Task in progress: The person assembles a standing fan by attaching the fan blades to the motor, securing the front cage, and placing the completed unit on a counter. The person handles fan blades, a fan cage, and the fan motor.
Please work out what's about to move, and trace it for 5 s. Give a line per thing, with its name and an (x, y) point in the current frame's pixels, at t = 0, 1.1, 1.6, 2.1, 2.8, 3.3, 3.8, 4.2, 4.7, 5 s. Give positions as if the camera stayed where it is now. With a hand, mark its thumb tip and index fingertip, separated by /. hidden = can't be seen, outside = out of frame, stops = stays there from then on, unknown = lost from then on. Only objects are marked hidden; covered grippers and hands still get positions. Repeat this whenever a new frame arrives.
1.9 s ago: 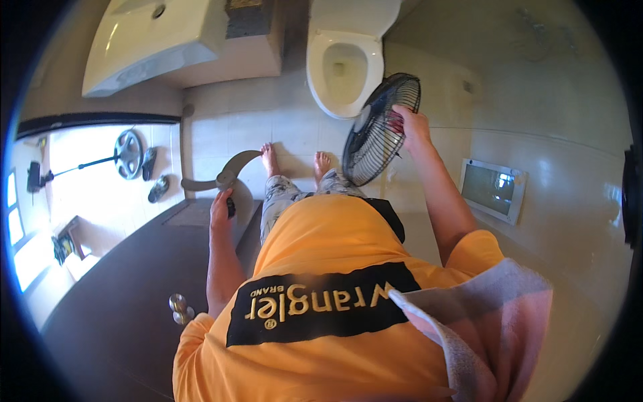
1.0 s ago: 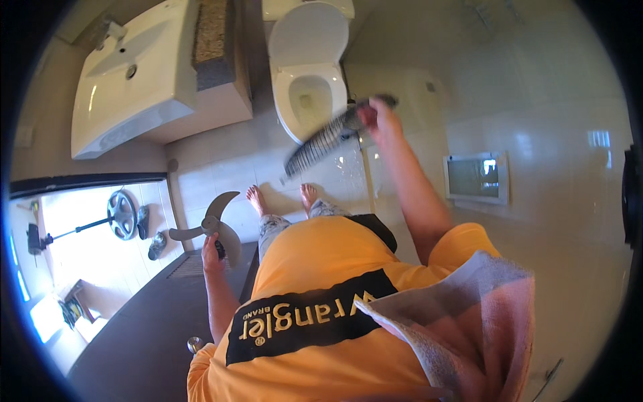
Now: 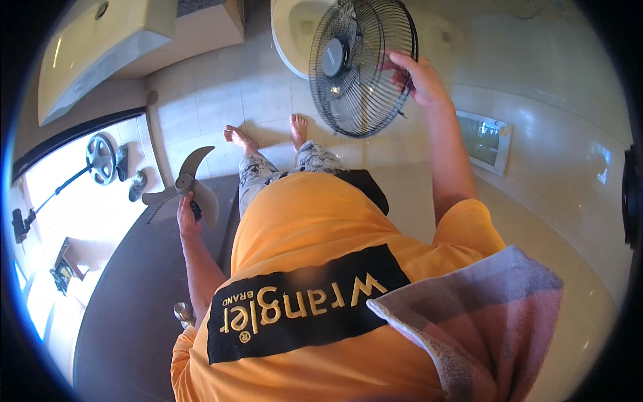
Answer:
gray three-blade fan propeller: (184, 184) (179, 184) (153, 187) (123, 213) (117, 279) (102, 294) (84, 295) (79, 297) (55, 289) (52, 296)
black wire fan cage: (362, 66) (120, 128) (88, 164) (67, 219) (62, 258) (54, 236) (46, 227) (39, 239) (34, 210) (34, 203)
left hand: (190, 193)/(192, 192) (187, 189)/(188, 191) (160, 189)/(167, 188) (126, 211)/(133, 211) (116, 276)/(121, 274) (103, 294)/(105, 291) (85, 297)/(85, 293) (79, 297)/(79, 294) (56, 290)/(56, 287) (52, 296)/(52, 293)
right hand: (395, 56)/(387, 57) (148, 116)/(148, 113) (93, 162)/(98, 157) (67, 217)/(71, 212) (63, 256)/(64, 251) (59, 240)/(59, 234) (49, 230)/(49, 225) (39, 239)/(39, 235) (35, 213)/(35, 208) (35, 207)/(35, 203)

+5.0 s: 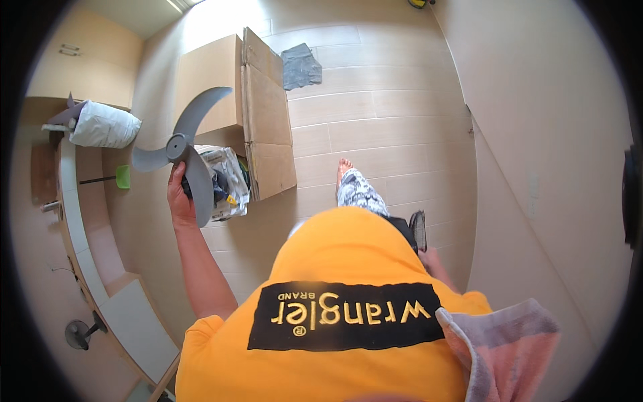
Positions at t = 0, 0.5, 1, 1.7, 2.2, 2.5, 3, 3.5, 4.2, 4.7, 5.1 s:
gray three-blade fan propeller: (177, 148) (201, 55) outside outside outside outside outside (391, 8) outside outside (510, 38)
black wire fan cage: (419, 232) (422, 123) (401, 132) (367, 147) (302, 189) (248, 177) (224, 89) (234, 45) (218, 34) (282, 90) (239, 208)
left hand: (181, 163)/(186, 152) (200, 63)/(206, 61) outside outside outside outside outside outside/(384, 7) outside outside (502, 25)/(499, 33)
right hand: (416, 254)/(418, 253) (419, 130)/(421, 133) (384, 141)/(387, 147) (354, 159)/(358, 168) (274, 191)/(277, 199) (223, 168)/(225, 176) (188, 75)/(189, 86) (197, 21)/(195, 35) (188, 24)/(194, 31) (206, 65)/(211, 88) (191, 163)/(194, 178)

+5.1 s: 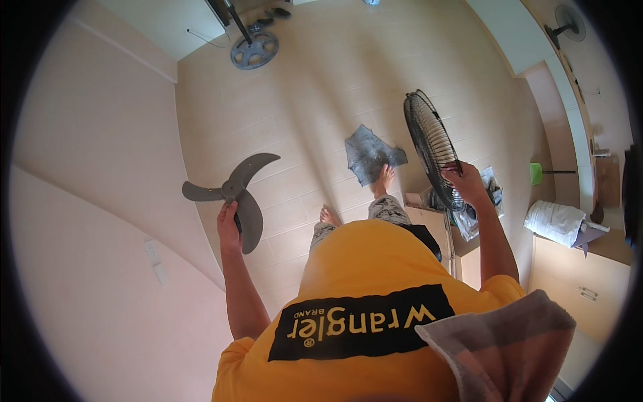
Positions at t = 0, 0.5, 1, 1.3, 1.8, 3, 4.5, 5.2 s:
gray three-blade fan propeller: (232, 190) (229, 123) (217, 121) (221, 68) (252, 4) outside (424, 1) (543, 76)
black wire fan cage: (433, 150) (423, 138) (393, 82) (382, 76) (366, 43) (385, 3) (449, 49) (528, 89)
left hand: (234, 201)/(238, 196) (228, 132)/(235, 133) (215, 120)/(220, 124) (218, 70)/(222, 73) (248, 4)/(252, 9) outside outside/(418, 2) (538, 68)/(537, 74)
right hand: (444, 172)/(445, 170) (427, 146)/(429, 147) (396, 86)/(399, 90) (383, 85)/(389, 90) (366, 45)/(370, 49) (375, 3)/(380, 7) (442, 43)/(441, 51) (536, 96)/(539, 104)

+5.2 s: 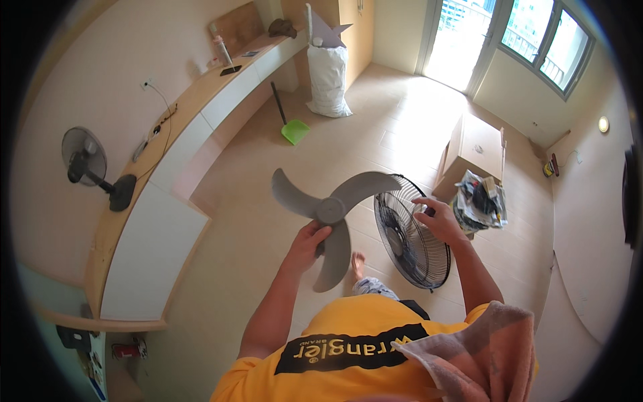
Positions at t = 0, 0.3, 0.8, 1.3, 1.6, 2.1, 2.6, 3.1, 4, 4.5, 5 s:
gray three-blade fan propeller: (330, 211) (341, 156) (250, 158) (175, 247) (148, 307) (146, 366) outside outside hidden outside outside
black wire fan cage: (411, 233) (390, 182) (288, 158) (167, 232) (140, 287) (147, 362) (141, 396) outside hidden outside outside
left hand: (328, 228)/(334, 223) (341, 167)/(345, 166) (248, 169)/(252, 167) (175, 256)/(170, 248) (153, 306)/(150, 310) (147, 363)/(154, 365) outside outside unknown
right hand: (417, 216)/(416, 203) (381, 172)/(380, 165) (279, 158)/(276, 155) (169, 229)/(169, 230) (140, 294)/(141, 297) (136, 354)/(137, 355) (133, 381)/(132, 386) (124, 355)/(126, 356) (116, 398)/(117, 398) outside unknown

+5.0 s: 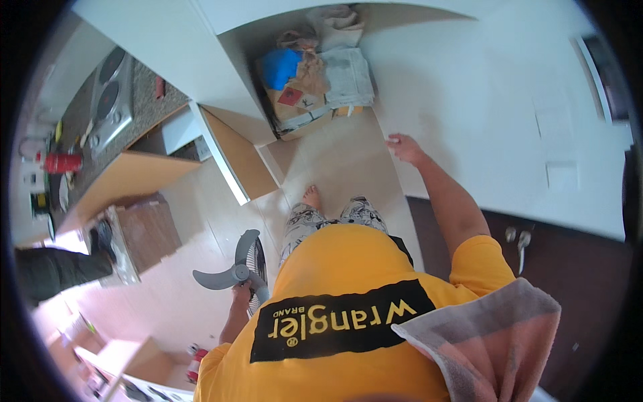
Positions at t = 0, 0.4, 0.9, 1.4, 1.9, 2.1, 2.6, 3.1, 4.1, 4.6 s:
gray three-blade fan propeller: (241, 272) (301, 291) (364, 293) (361, 290) (356, 299) (362, 300) (356, 298) (346, 287) (365, 273) (334, 293)
black wire fan cage: (255, 267) (300, 269) (355, 274) (354, 271) (344, 278) (351, 278) (351, 275) (338, 261) (352, 261) (326, 286)
blue cloth: (281, 67) (281, 67) (276, 74) (267, 41) (284, 35) (282, 47) (298, 67) stops
folded newspaper: (347, 77) (347, 77) (347, 77) (347, 77) (347, 77) (347, 77) (347, 77) (324, 94) (312, 85) (310, 220)
left hand: (251, 282)/(247, 281) (313, 290)/(312, 289) (371, 286)/(372, 287) (366, 286)/(367, 286) (361, 292)/(360, 291) (366, 294)/(366, 294) (365, 293)/(366, 294) (351, 280)/(353, 282) (371, 267)/(375, 267) (343, 293)/(347, 292)
right hand: (385, 141)/(389, 137) (352, 106)/(356, 100) (282, 76)/(281, 68) (283, 5)/(280, 3) outside (281, 28)/(281, 24) (366, 101)/(373, 102) (335, 87)/(342, 86) (333, 71)/(334, 70) (312, 183)/(314, 183)

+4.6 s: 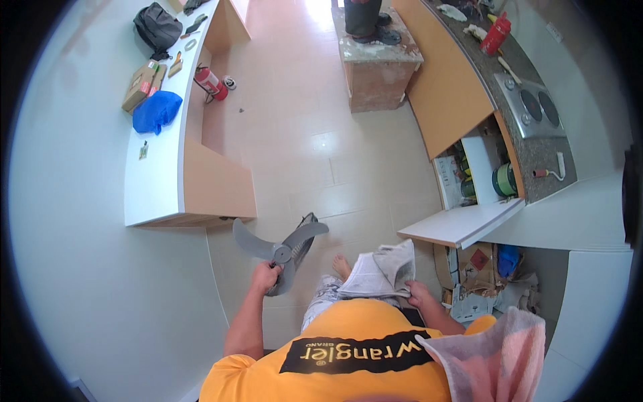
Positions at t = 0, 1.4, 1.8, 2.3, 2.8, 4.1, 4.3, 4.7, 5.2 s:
gray three-blade fan propeller: (282, 254) (246, 15) outside outside outside outside outside outside outside
black wire fan cage: (295, 249) (260, 11) outside outside outside outside outside outside outside
folded newspaper: (382, 271) (323, 55) (318, 29) outside outside outside stops
left hand: (280, 266)/(276, 267) (241, 17)/(241, 21) outside outside outside outside outside outside outside
right hand: (406, 280)/(403, 281) (327, 38)/(327, 43) (317, 6)/(317, 10) outside outside outside outside outside outside

